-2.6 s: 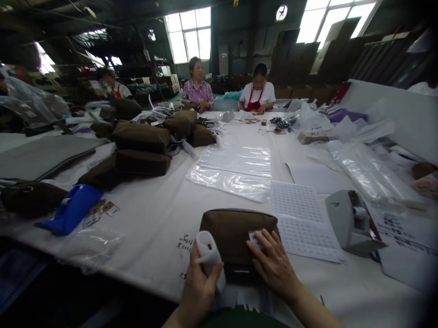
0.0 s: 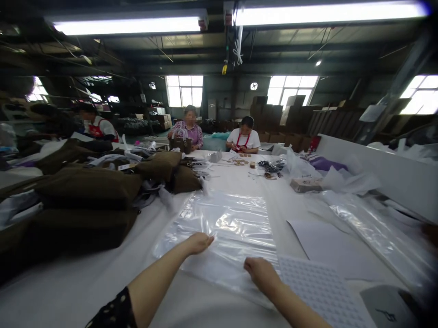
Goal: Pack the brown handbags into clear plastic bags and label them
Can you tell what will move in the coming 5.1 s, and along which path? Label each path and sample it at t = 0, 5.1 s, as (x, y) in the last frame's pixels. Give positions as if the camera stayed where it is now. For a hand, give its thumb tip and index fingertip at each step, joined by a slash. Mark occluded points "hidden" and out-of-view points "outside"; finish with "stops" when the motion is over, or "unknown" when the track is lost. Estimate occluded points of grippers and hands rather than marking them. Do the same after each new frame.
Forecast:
left hand: (213, 245)/(206, 252) outside
right hand: (249, 267)/(247, 271) outside

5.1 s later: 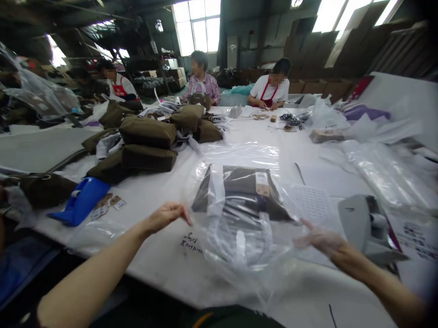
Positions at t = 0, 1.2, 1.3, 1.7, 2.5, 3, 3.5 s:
left hand: (187, 207)/(189, 217) (324, 230)/(317, 223) (325, 230)/(321, 225) (333, 225)/(333, 221) (330, 224)/(334, 222) (297, 227)/(307, 220) (200, 198)/(205, 198)
right hand: (320, 225)/(312, 231) (347, 248)/(342, 246) (345, 242)/(340, 241) (335, 228)/(333, 227) (336, 232)/(337, 238) (315, 212)/(313, 219) (230, 191)/(236, 197)

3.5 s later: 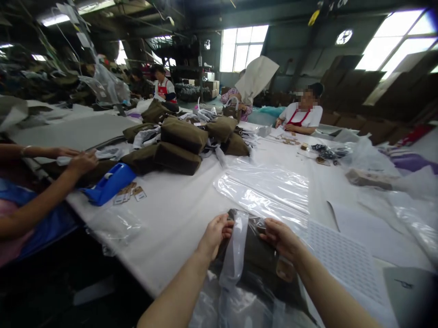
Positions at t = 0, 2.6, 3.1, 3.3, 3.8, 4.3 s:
left hand: (227, 216)/(230, 217) (225, 241)/(223, 201) (213, 163)/(216, 170) (220, 133)/(224, 143) (210, 293)/(213, 292) (218, 273)/(220, 275)

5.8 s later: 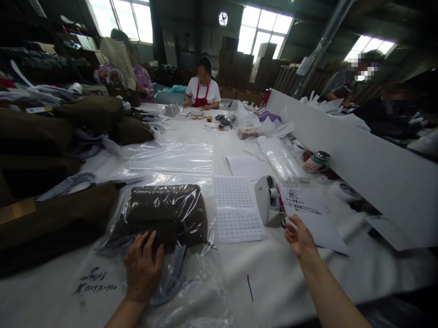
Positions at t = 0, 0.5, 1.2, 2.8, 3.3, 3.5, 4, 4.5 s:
left hand: (160, 246)/(153, 231) (158, 250)/(141, 238) (145, 249)/(150, 234) unknown
right hand: (287, 212)/(285, 215) (195, 233)/(205, 233) (217, 251)/(199, 263) unknown

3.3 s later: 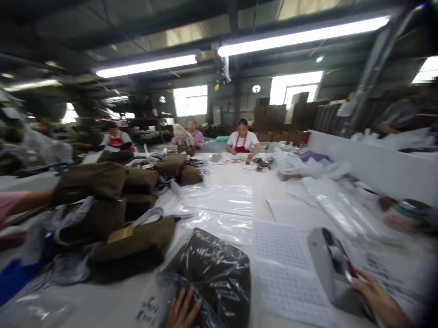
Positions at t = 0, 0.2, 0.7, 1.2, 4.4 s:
right hand: (333, 261)/(334, 257) (357, 277)/(365, 273) (298, 283)/(312, 299) (199, 280)/(205, 260) (237, 276)/(244, 243)

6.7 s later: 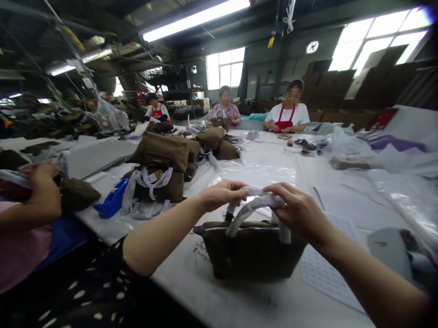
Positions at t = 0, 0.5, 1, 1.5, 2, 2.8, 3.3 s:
left hand: (252, 196)/(254, 198) (265, 210)/(257, 189) (264, 218)/(261, 199) (261, 196)/(255, 203) (264, 231)/(289, 221) (251, 223)/(258, 217) (257, 271)/(265, 215)
right hand: (278, 205)/(265, 196) (278, 202)/(275, 205) (282, 211)/(275, 212) (280, 198)/(272, 189) (281, 198)/(271, 191) (274, 232)/(268, 221) (286, 267)/(269, 219)

